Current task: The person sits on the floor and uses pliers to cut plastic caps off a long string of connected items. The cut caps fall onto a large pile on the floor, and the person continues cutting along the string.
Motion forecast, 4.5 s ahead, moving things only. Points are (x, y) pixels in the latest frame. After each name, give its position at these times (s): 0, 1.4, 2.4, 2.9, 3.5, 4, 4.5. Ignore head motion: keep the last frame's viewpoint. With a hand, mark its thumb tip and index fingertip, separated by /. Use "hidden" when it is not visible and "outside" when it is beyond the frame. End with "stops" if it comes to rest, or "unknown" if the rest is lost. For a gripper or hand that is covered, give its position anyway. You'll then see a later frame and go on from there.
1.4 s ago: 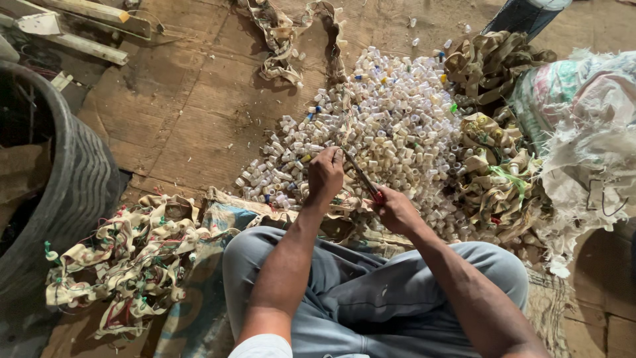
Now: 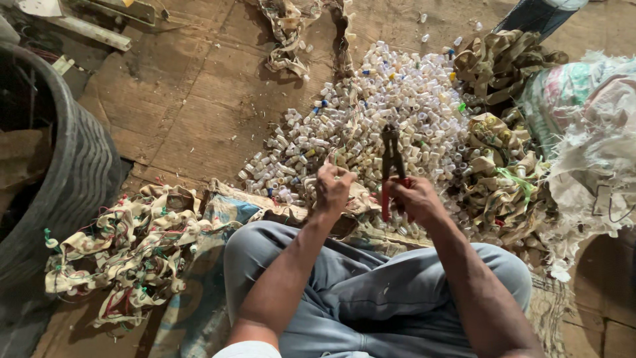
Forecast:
red-handled pliers: (393, 169) (399, 150) (401, 153) (401, 161) (374, 178) stops
long beige fabric strip with wires and plastic caps: (340, 149) (351, 143) (357, 141) (352, 145) (348, 136) stops
left hand: (352, 174)/(350, 180) (349, 170)/(351, 157) (369, 173)/(372, 155) (364, 166)/(362, 164) (348, 150)/(345, 148) stops
right hand: (389, 183)/(387, 191) (377, 176)/(392, 162) (383, 162)/(392, 159) (389, 165)/(391, 165) (385, 196)/(379, 182) (381, 200)/(376, 182) (378, 199)/(377, 180)

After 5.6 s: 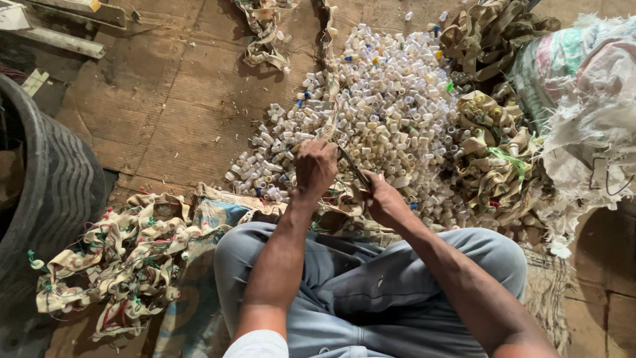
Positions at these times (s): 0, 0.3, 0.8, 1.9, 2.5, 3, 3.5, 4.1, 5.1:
red-handled pliers: (357, 172) (359, 172) (378, 170) (382, 157) (394, 146) (381, 145) (383, 153) hidden (385, 190)
long beige fabric strip with wires and plastic caps: (329, 129) (333, 129) (335, 135) (347, 152) (346, 138) (353, 141) (352, 147) (357, 152) (400, 143)
left hand: (332, 150)/(333, 149) (334, 149)/(335, 143) (326, 148)/(327, 148) (336, 154)/(341, 157) (348, 158)/(348, 144) (359, 166)/(363, 148) (352, 166)/(355, 163) (365, 184)/(360, 185) (316, 193)/(323, 165)
right hand: (367, 199)/(352, 174) (361, 190)/(359, 194) (372, 175)/(374, 185) (365, 170)/(372, 161) (378, 169)/(393, 148) (367, 157)/(376, 145) (369, 160)/(372, 151) (369, 165)/(364, 162) (450, 128)/(443, 124)

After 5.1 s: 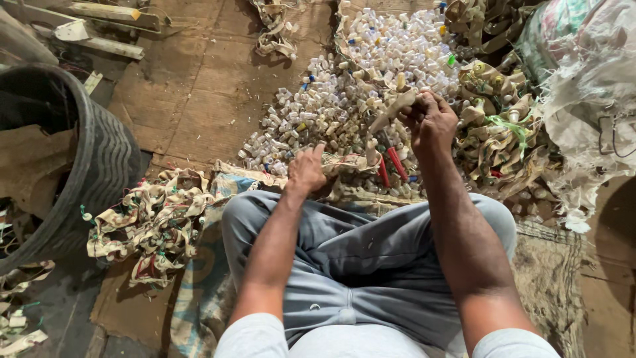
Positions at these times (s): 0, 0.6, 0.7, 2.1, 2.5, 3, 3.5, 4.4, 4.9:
long beige fabric strip with wires and plastic caps: (388, 114) (329, 141) (318, 137) (362, 130) (341, 140) (335, 139) (331, 136) (341, 132) (353, 137)
left hand: (316, 168)/(322, 143) (118, 137)/(116, 124) (78, 158)/(70, 150) (226, 168)/(219, 161) (348, 144)/(353, 136) (345, 144)/(348, 143) (344, 146)/(348, 146) (342, 142)/(343, 142) (355, 148)/(353, 147)
right hand: (431, 93)/(426, 92) (459, 91)/(454, 90) (456, 94)/(452, 94) (389, 107)/(383, 107) (355, 136)/(353, 135) (355, 139)/(355, 143) (388, 124)/(386, 106) (347, 136)/(347, 135) (373, 123)/(376, 115)

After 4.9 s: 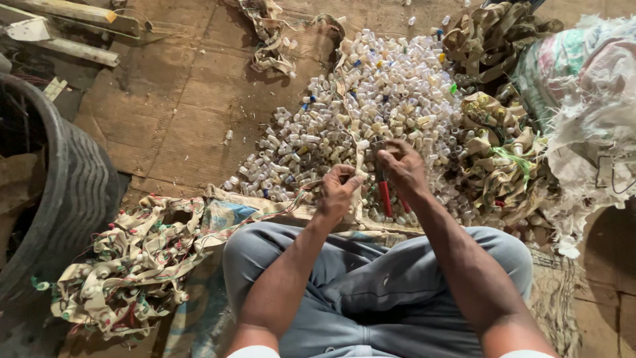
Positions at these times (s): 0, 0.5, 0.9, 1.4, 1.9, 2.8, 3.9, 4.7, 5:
long beige fabric strip with wires and plastic caps: (359, 164) (351, 167) (349, 165) (351, 167) (357, 168) (348, 170) stops
left hand: (361, 176)/(357, 174) (352, 168)/(348, 167) (348, 168)/(348, 170) (354, 170)/(351, 172) (361, 177)/(351, 176) (355, 179)/(342, 153) (344, 182)/(346, 173) stops
right hand: (383, 152)/(384, 142) (360, 169)/(357, 166) (359, 171)/(357, 163) (391, 156)/(397, 134) (368, 160)/(363, 161) (364, 171)/(363, 164) (361, 169)/(363, 168) (358, 176)/(358, 179) (365, 175)/(357, 172)

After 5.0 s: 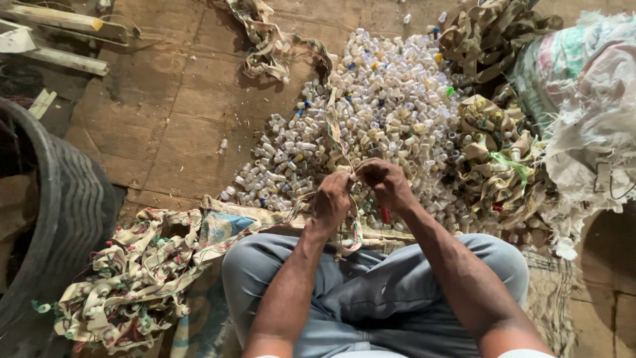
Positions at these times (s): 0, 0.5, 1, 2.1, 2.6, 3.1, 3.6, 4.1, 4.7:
long beige fabric strip with wires and plastic caps: (346, 171) (342, 170) (346, 168) (352, 159) (347, 158) (341, 160) (358, 170) (345, 166) (347, 167)
left hand: (348, 181)/(349, 175) (346, 185)/(345, 177) (358, 198)/(359, 188) (357, 179)/(362, 161) (347, 178)/(354, 162) (342, 182)/(344, 167) (360, 208)/(356, 208) (348, 177)/(351, 163) (348, 184)/(348, 170)

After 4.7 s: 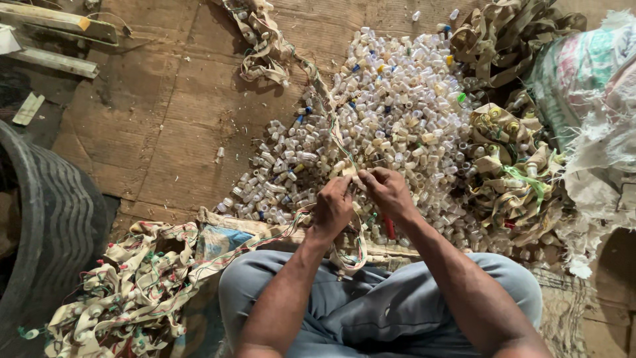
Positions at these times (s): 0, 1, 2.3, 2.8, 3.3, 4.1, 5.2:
long beige fabric strip with wires and plastic caps: (347, 171) (363, 165) (352, 173) (352, 172) (358, 169) (358, 162) (354, 158)
left hand: (348, 190)/(348, 175) (371, 208)/(370, 203) (354, 182)/(356, 176) (355, 183)/(356, 177) (377, 212)/(374, 216) (356, 189)/(355, 166) (361, 181)/(360, 168)
right hand: (361, 176)/(362, 184) (377, 166)/(372, 164) (371, 179)/(368, 169) (385, 173)/(386, 162) (370, 179)/(366, 174) (372, 173)/(370, 174) (406, 157)/(405, 145)

